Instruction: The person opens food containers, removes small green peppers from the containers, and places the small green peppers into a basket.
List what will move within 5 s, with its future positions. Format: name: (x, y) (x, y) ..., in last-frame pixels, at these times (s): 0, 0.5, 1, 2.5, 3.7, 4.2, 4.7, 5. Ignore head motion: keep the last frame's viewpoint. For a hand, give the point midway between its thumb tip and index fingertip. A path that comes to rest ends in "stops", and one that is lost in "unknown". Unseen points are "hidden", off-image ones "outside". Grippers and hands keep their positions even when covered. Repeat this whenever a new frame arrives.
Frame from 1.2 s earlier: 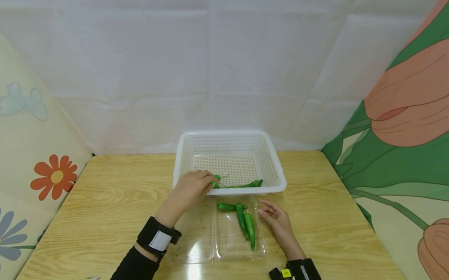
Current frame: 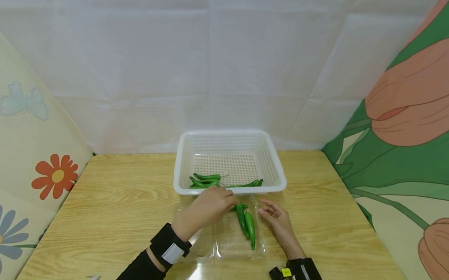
small green pepper: (242, 219) (242, 219) (243, 225) (237, 231) (232, 234) (233, 232) (238, 227) (242, 227)
left hand: (246, 206) (252, 215) (254, 219) (252, 222) (242, 224) (243, 221) (245, 218) (250, 218)

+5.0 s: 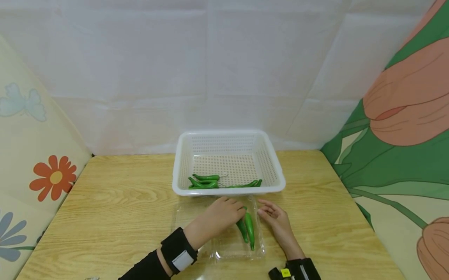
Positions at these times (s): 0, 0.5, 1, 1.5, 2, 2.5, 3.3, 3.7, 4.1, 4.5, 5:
small green pepper: (241, 227) (241, 224) (243, 214) (236, 201) (221, 188) (213, 184) (206, 183) (205, 181) (199, 177) hidden hidden
left hand: (249, 218) (248, 216) (246, 207) (240, 199) (226, 189) (216, 186) (210, 184) (208, 183) (204, 183) (205, 182) (210, 182)

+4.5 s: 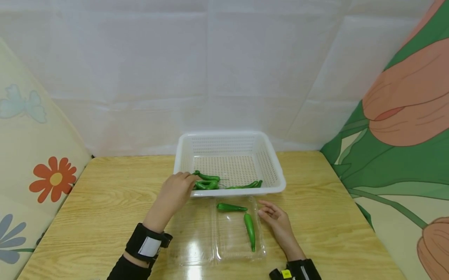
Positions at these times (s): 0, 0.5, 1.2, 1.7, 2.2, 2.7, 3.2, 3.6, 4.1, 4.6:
left hand: (206, 182) (211, 183) (223, 190) (231, 196) (243, 211) (253, 224) (258, 232) (255, 228) stops

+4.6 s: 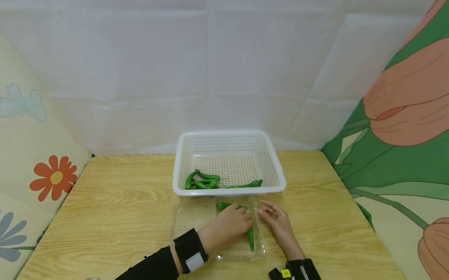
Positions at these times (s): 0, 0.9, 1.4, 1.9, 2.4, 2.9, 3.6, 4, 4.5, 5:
small green pepper: (250, 234) (247, 235) (247, 237) (247, 240) (251, 235) (251, 227) (248, 212) (243, 202) (228, 187) (220, 181)
left hand: (256, 226) (258, 225) (256, 230) (257, 236) (258, 231) (258, 221) (254, 206) (249, 198) (237, 187) (228, 181)

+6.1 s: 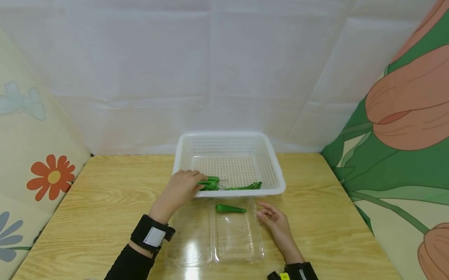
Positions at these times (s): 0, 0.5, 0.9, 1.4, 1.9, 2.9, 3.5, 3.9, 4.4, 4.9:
small green pepper: (229, 208) (229, 208) (229, 208) (229, 208) (229, 208) (229, 208) (239, 213) (237, 224) (239, 222) (240, 220)
left hand: (215, 184) (217, 185) (223, 189) (235, 199) (245, 212) (245, 216) stops

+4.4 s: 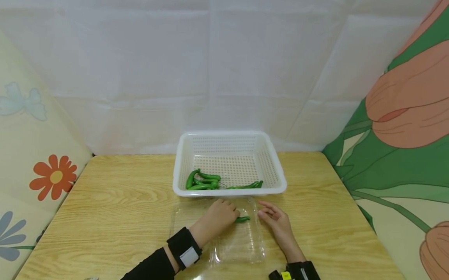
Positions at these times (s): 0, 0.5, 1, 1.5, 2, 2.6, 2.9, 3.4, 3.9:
small green pepper: (241, 219) (242, 217) (244, 215) (242, 207) (234, 199) (219, 189) (215, 184) (213, 182) (211, 186)
left hand: (243, 217) (245, 214) (247, 213) (243, 206) (235, 198) (223, 189) (219, 185) (216, 185) (213, 186)

